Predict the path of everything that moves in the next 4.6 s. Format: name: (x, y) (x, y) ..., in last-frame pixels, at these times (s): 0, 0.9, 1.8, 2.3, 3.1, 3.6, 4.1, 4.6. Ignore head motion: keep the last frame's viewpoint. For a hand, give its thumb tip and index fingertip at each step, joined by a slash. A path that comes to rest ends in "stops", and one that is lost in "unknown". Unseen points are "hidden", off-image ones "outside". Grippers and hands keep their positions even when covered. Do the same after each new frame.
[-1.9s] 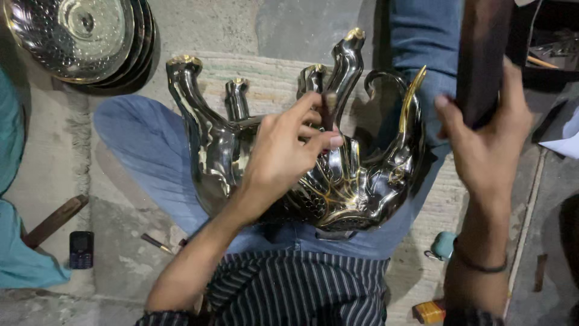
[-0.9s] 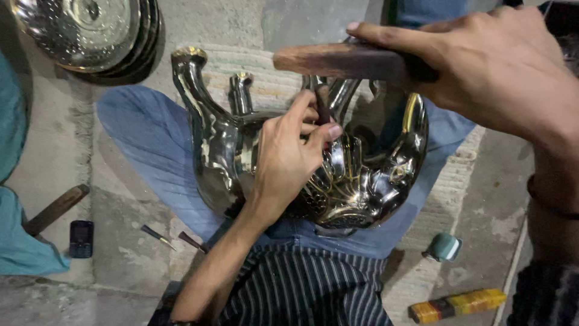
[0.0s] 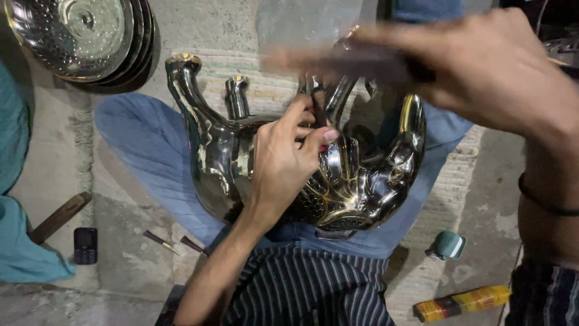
dark wooden striking stick: (348, 63) (390, 73) (470, 108) (423, 181) (508, 205) (491, 176) (491, 121) (496, 88)
small engraving chisel: (320, 111) (346, 111) (377, 134) (381, 159) (380, 148) (381, 155) (383, 149) (373, 131)
left hand: (332, 127)/(318, 101) (343, 134)/(345, 104) (360, 151)/(384, 117) (358, 172)/(388, 155) (361, 159)/(394, 152) (360, 164)/(392, 162) (361, 153)/(402, 137) (360, 151)/(381, 124)
right hand: (403, 88)/(373, 36) (423, 120)/(401, 52) (420, 179)/(475, 113) (402, 225)/(451, 179) (469, 215)/(514, 196) (436, 194)/(497, 181) (435, 176)/(486, 132) (443, 159)/(474, 108)

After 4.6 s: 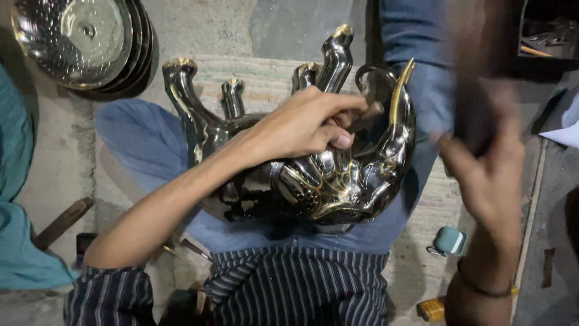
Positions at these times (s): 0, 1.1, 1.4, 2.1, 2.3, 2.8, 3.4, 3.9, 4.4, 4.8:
dark wooden striking stick: (475, 72) (364, 32) (328, 72) (340, 33) (362, 35) (374, 83) (483, 80) (495, 136) (416, 177) (501, 192)
small engraving chisel: (361, 120) (307, 112) (310, 113) (321, 108) (326, 108) (345, 115) (365, 127) (373, 144) (373, 167) (388, 140)
left hand: (349, 141)/(368, 114) (324, 123)/(310, 112) (326, 124)/(313, 109) (329, 124)/(322, 111) (333, 124)/(324, 102) (335, 128)/(346, 101) (351, 146)/(370, 109) (353, 154)/(387, 137) (347, 167)/(375, 158) (365, 158)/(404, 139)
right hand: (429, 145)/(456, 93) (376, 71)/(387, 11) (387, 84)/(349, 38) (388, 86)/(350, 30) (399, 93)/(369, 35) (414, 118)/(405, 64) (417, 134)/(480, 86) (416, 186)/(479, 153) (400, 212)/(444, 185) (421, 210)/(436, 206)

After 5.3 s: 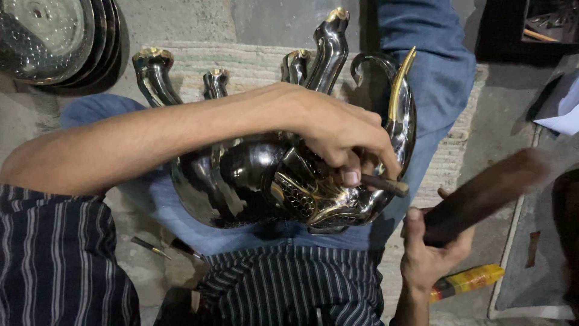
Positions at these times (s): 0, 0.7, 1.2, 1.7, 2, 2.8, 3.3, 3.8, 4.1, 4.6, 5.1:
dark wooden striking stick: (484, 197) (500, 207) (523, 188) (512, 159) (513, 83) (352, 43) (427, 49) (411, 123) (478, 130) (496, 192) (440, 218)
small engraving chisel: (380, 184) (380, 177) (379, 167) (351, 128) (328, 122) (325, 123) (348, 120) (367, 134) (375, 144) (380, 173) (376, 189)
left hand: (352, 185)/(391, 185) (352, 181)/(386, 173) (349, 161)/(392, 149) (348, 153)/(364, 119) (333, 147)/(326, 113) (329, 140)/(322, 114) (336, 136)/(351, 108) (349, 152)/(366, 120) (357, 166)/(386, 131) (352, 179)/(391, 162) (349, 193)/(384, 187)
right hand: (412, 209)/(444, 202) (410, 210)/(450, 196) (432, 204)/(504, 183) (449, 177)/(527, 157) (455, 140)/(532, 98) (406, 97)/(379, 32) (421, 118)/(421, 33) (427, 181)/(450, 121) (423, 193)/(480, 140) (393, 225)/(435, 195) (390, 232)/(473, 239)

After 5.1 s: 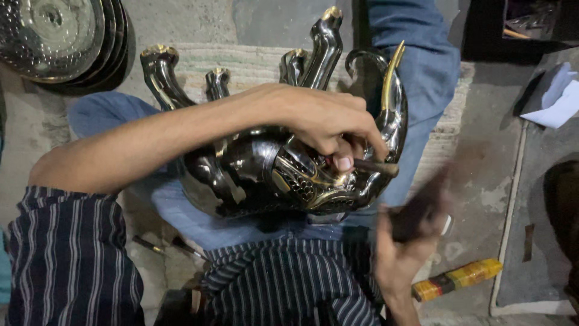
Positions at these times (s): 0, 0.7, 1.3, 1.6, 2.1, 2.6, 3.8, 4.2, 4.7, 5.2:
dark wooden striking stick: (432, 195) (400, 190) (448, 191) (427, 192) (436, 195) (424, 207) (422, 57) (420, 24) (357, 74) (451, 47)
small engraving chisel: (371, 167) (361, 177) (376, 168) (373, 176) (372, 179) (371, 176) (326, 111) (328, 109) (340, 111) (353, 117)
left hand: (346, 170)/(379, 165) (335, 161)/(374, 171) (348, 169)/(381, 172) (347, 172)/(382, 177) (347, 173)/(382, 178) (340, 163)/(368, 177) (329, 129)/(325, 106) (329, 128)/(324, 103) (335, 132)/(339, 99) (337, 132)/(354, 102)
right hand: (386, 213)/(463, 210) (376, 220)/(430, 206) (386, 211)/(437, 206) (381, 208)/(435, 200) (389, 209)/(445, 206) (394, 207)/(442, 200) (400, 110)/(437, 53) (387, 63)/outside (406, 99)/(374, 45) (410, 110)/(439, 39)

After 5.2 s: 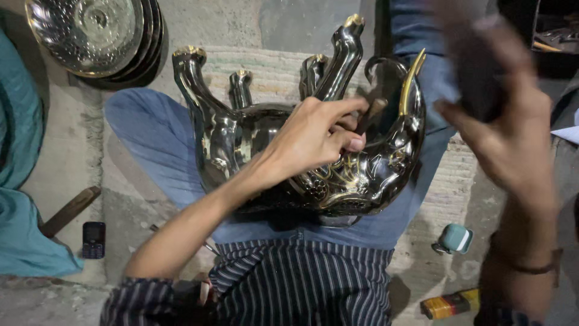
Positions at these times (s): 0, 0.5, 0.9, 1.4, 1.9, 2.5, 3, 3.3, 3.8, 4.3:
dark wooden striking stick: (470, 54) (443, 109) (484, 147) (508, 201) (490, 181) (492, 176) (500, 151) (522, 77) (403, 41) (358, 88)
small engraving chisel: (368, 120) (378, 130) (390, 144) (390, 173) (388, 142) (392, 155) (370, 88) (333, 121) (335, 120) (339, 123)
left hand: (352, 133)/(370, 105) (358, 141)/(380, 109) (369, 155)/(392, 140) (362, 177)/(392, 174) (364, 158)/(399, 139) (367, 161)/(404, 149) (364, 108)/(378, 81) (347, 140)/(342, 123) (347, 136)/(334, 122) (348, 140)/(334, 115)
right hand: (426, 116)/(458, 46) (438, 159)/(472, 107) (435, 192)/(475, 157) (416, 212)/(501, 213) (414, 203)/(476, 194) (420, 195)/(490, 178) (434, 184)/(485, 165) (455, 124)/(526, 92) (397, 76)/(417, 15) (410, 102)/(379, 58)

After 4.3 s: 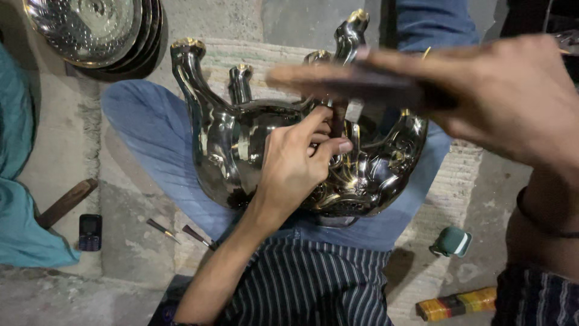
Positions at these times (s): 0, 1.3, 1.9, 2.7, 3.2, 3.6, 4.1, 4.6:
dark wooden striking stick: (360, 86) (525, 119) (494, 130) (490, 183) (515, 127) (430, 107) (423, 91) (479, 69)
small engraving chisel: (338, 122) (375, 92) (394, 144) (390, 147) (390, 135) (383, 119) (375, 109) (369, 100)
left hand: (347, 140)/(334, 114) (365, 122)/(389, 87) (368, 152)/(410, 140) (364, 149)/(400, 150) (361, 143)/(401, 128) (367, 132)/(391, 104) (363, 130)/(378, 100) (357, 127)/(367, 104)
right hand: (413, 103)/(382, 56) (457, 145)/(518, 131) (432, 163)/(475, 150) (425, 186)/(487, 176) (432, 172)/(482, 139) (434, 146)/(470, 96) (432, 139)/(449, 68) (441, 129)/(487, 76)

